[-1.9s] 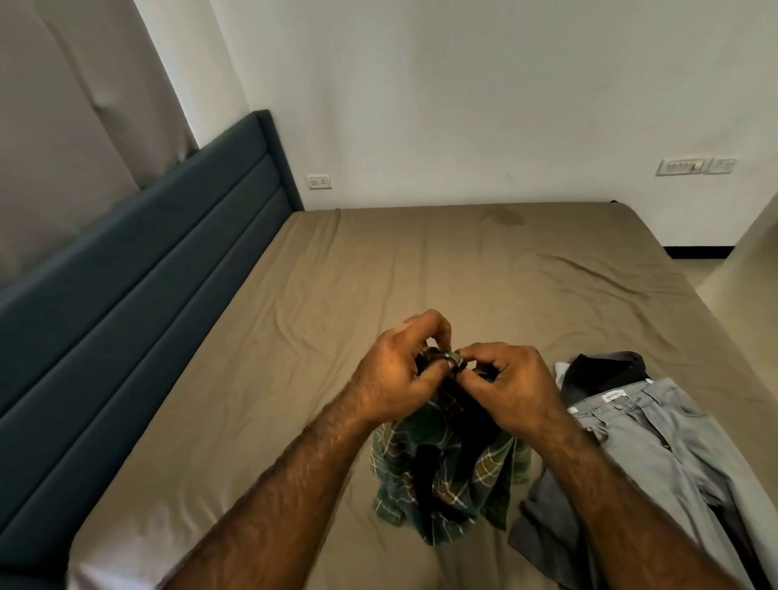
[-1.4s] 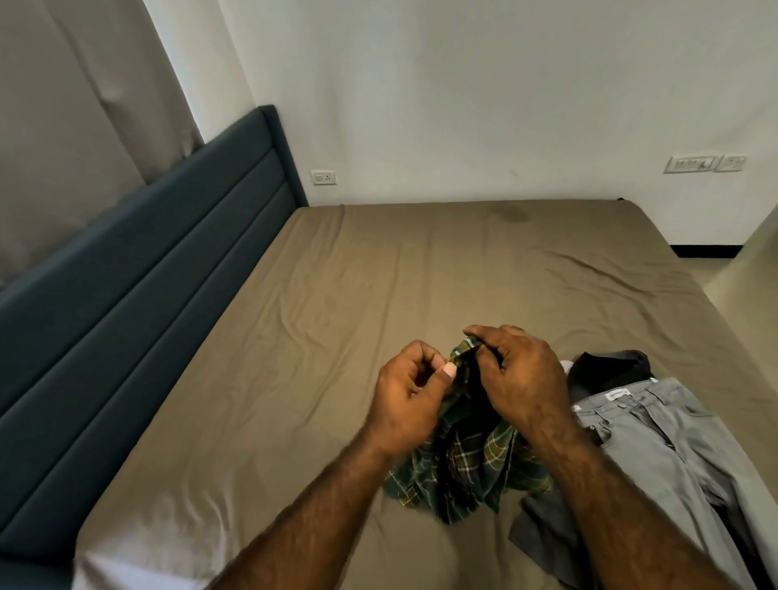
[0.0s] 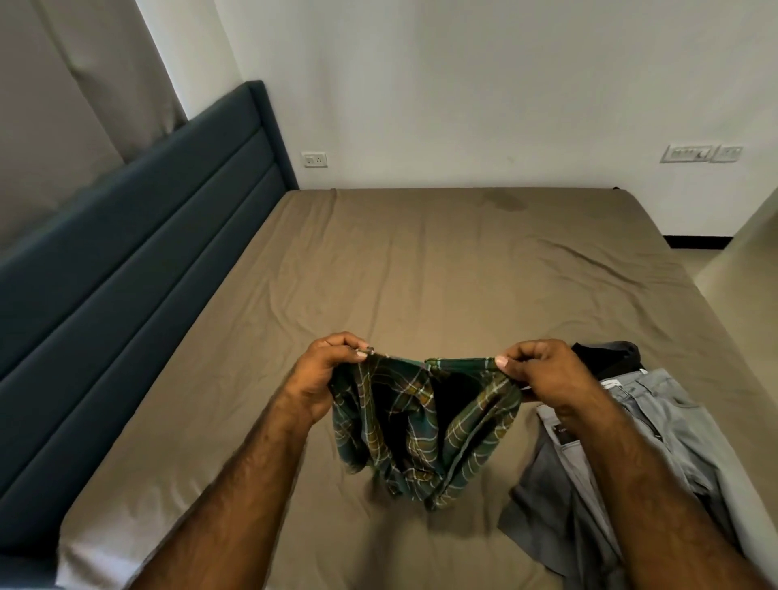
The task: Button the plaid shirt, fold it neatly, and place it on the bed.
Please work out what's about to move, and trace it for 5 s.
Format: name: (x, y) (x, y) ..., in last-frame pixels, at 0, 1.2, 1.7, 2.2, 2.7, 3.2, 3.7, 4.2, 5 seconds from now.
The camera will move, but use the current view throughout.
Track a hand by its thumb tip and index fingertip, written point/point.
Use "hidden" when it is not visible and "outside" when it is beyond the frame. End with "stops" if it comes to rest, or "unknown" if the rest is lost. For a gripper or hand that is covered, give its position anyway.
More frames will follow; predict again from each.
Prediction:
green plaid shirt: (422, 423) (438, 454) (439, 451) (426, 459) (431, 461) (424, 485) (421, 480) (418, 454) (408, 467)
left hand: (368, 358)/(368, 352) (436, 376)/(442, 381) (432, 380)/(438, 391) (426, 372)/(433, 384) (429, 389)/(432, 390) (430, 386)/(434, 394) (429, 378)/(436, 381) (419, 361)/(423, 360) (423, 347)/(425, 354)
right hand: (498, 362)/(498, 369) (448, 357)/(451, 368) (440, 371)/(437, 381) (445, 381)/(440, 379) (439, 391)/(437, 389) (446, 389)/(449, 398) (446, 382)/(450, 374) (457, 396)/(445, 386) (432, 386)/(448, 391)

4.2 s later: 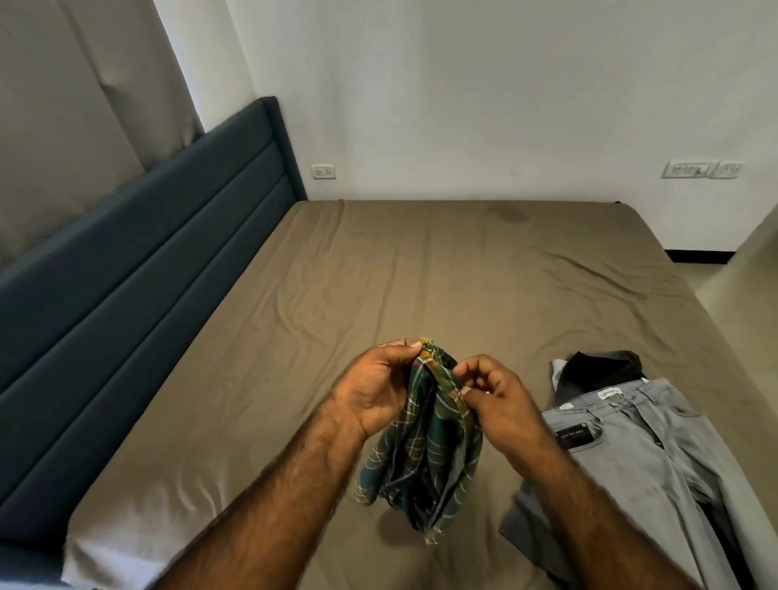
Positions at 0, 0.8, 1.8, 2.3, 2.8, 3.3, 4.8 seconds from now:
green plaid shirt: (424, 440) (414, 451) (448, 425) (437, 434) (456, 417) (469, 429) (461, 446)
left hand: (426, 353)/(430, 352) (430, 341)/(432, 347) (415, 361)/(409, 340) (383, 361)/(381, 354) (425, 347)/(437, 346) (445, 340)/(455, 339) (455, 351)/(462, 357)
right hand: (462, 388)/(450, 378) (438, 376)/(453, 380) (478, 334)/(481, 348) (489, 362)/(497, 386) (480, 352)/(478, 364) (474, 342)/(470, 341) (483, 357)/(473, 344)

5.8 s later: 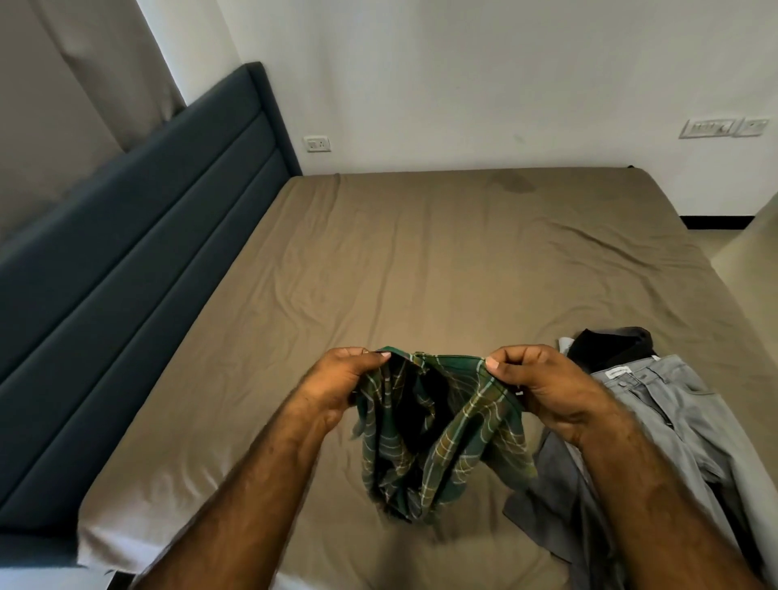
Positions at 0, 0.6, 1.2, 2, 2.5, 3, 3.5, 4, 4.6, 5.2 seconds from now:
green plaid shirt: (435, 429) (438, 419) (452, 437) (464, 449) (466, 439) (447, 438) (446, 444) (454, 442) (453, 439) (449, 426)
left hand: (390, 357)/(388, 370) (419, 339)/(418, 345) (423, 340)/(428, 337) (454, 352)/(460, 350) (466, 337)/(469, 323) (456, 330)/(468, 338) (459, 340)/(470, 333) (444, 325)/(463, 315) (452, 329)/(453, 315) (451, 318)/(463, 314)
right hand: (486, 365)/(484, 375) (454, 340)/(450, 345) (452, 340)/(446, 347) (475, 356)/(471, 359) (496, 334)/(494, 334) (489, 356)/(494, 332) (474, 347)/(479, 346) (480, 329)/(477, 328) (473, 333)/(474, 329) (481, 322)/(482, 316)

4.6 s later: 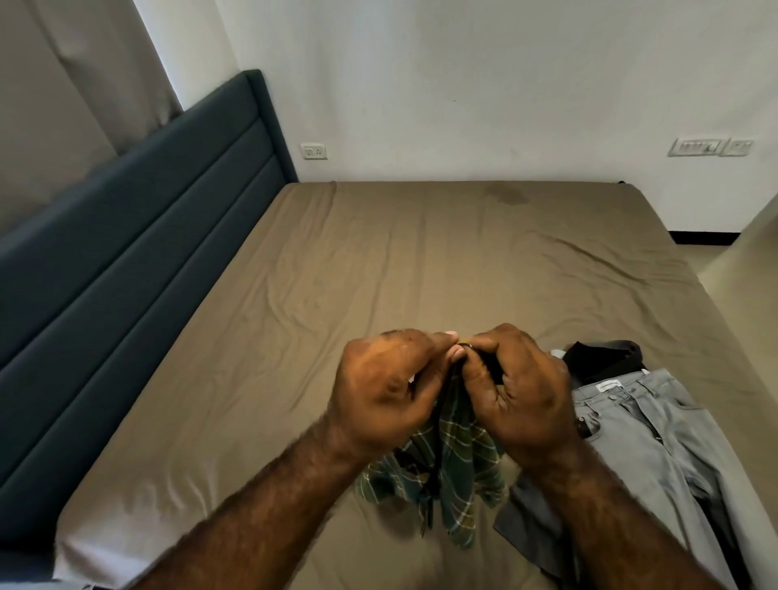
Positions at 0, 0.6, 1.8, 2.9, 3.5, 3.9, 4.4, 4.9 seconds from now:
green plaid shirt: (445, 460) (441, 447) (448, 443) (489, 440) (465, 416) (415, 403) (443, 428) (456, 437)
left hand: (445, 347)/(446, 333) (445, 336)/(457, 332) (440, 375)/(429, 370) (477, 427)/(464, 428) (400, 323)/(398, 326) (372, 295)/(372, 308) (400, 332)/(410, 320) (430, 344)/(441, 335)
right hand: (467, 352)/(468, 347) (475, 340)/(476, 335) (467, 344)/(476, 382) (519, 300)/(516, 329) (541, 307)/(532, 327) (510, 336)/(510, 351) (488, 342)/(482, 346) (469, 342)/(461, 348)

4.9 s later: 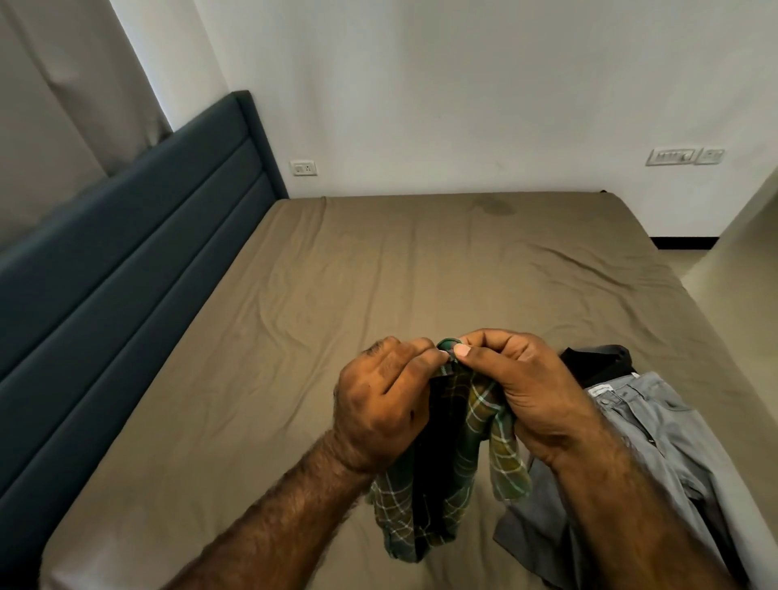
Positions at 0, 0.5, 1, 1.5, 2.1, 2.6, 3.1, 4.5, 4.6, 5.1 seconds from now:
green plaid shirt: (447, 448) (444, 467) (438, 472) (455, 502) (447, 484) (456, 478) (472, 488) (436, 472) (437, 481) (447, 497)
left hand: (420, 356)/(430, 347) (425, 357)/(432, 348) (439, 375)/(459, 349) (462, 376)/(457, 354) (436, 362)/(448, 364) (420, 404)/(414, 368) (419, 391)/(421, 389) (396, 369)/(419, 362) (411, 370)/(427, 365) (435, 370)/(446, 367)
right hand: (457, 353)/(450, 359) (456, 365)/(452, 362) (464, 374)/(460, 375) (495, 365)/(498, 358) (475, 375)/(464, 351) (471, 385)/(487, 402) (503, 413)/(525, 416) (479, 368)/(480, 379) (470, 368)/(466, 378) (478, 383)/(463, 370)

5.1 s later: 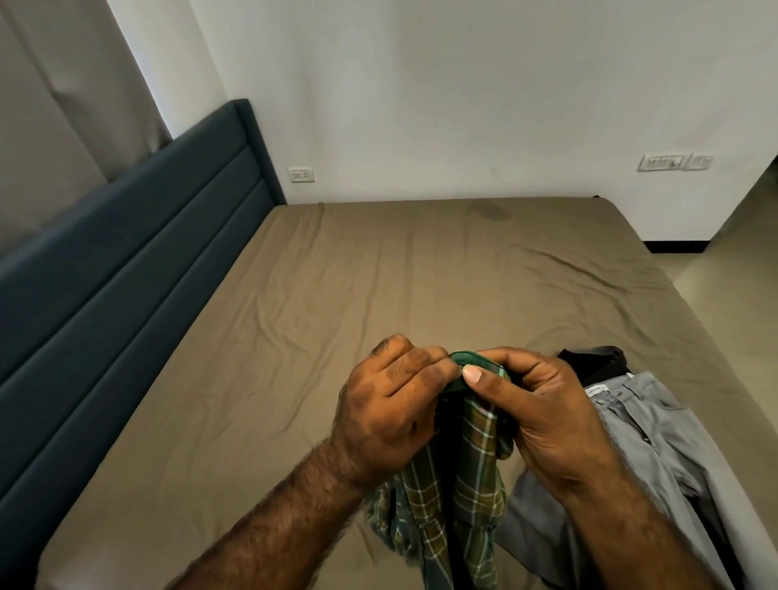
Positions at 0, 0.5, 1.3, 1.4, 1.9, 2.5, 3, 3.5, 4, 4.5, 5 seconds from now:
green plaid shirt: (447, 484) (456, 498) (462, 511) (463, 524) (463, 494) (457, 503) (432, 427) (435, 366) (426, 369) (415, 380) (419, 401)
left hand: (436, 363)/(446, 361) (438, 368)/(456, 367) (448, 401)/(455, 387) (461, 407)/(450, 391) (442, 401)/(433, 387) (441, 394)/(447, 379) (354, 354)/(417, 379) (439, 430)/(462, 422) (381, 351)/(414, 355) (462, 366)/(453, 327) (418, 388)/(432, 321)
right hand: (476, 375)/(462, 364) (481, 387)/(471, 375) (485, 393)/(476, 385) (482, 394)/(476, 383) (484, 395)/(469, 393) (453, 371)/(432, 413) (459, 428)/(449, 414) (459, 344)/(451, 363) (408, 410)/(411, 394) (450, 330)/(449, 324) (441, 352)/(449, 318)

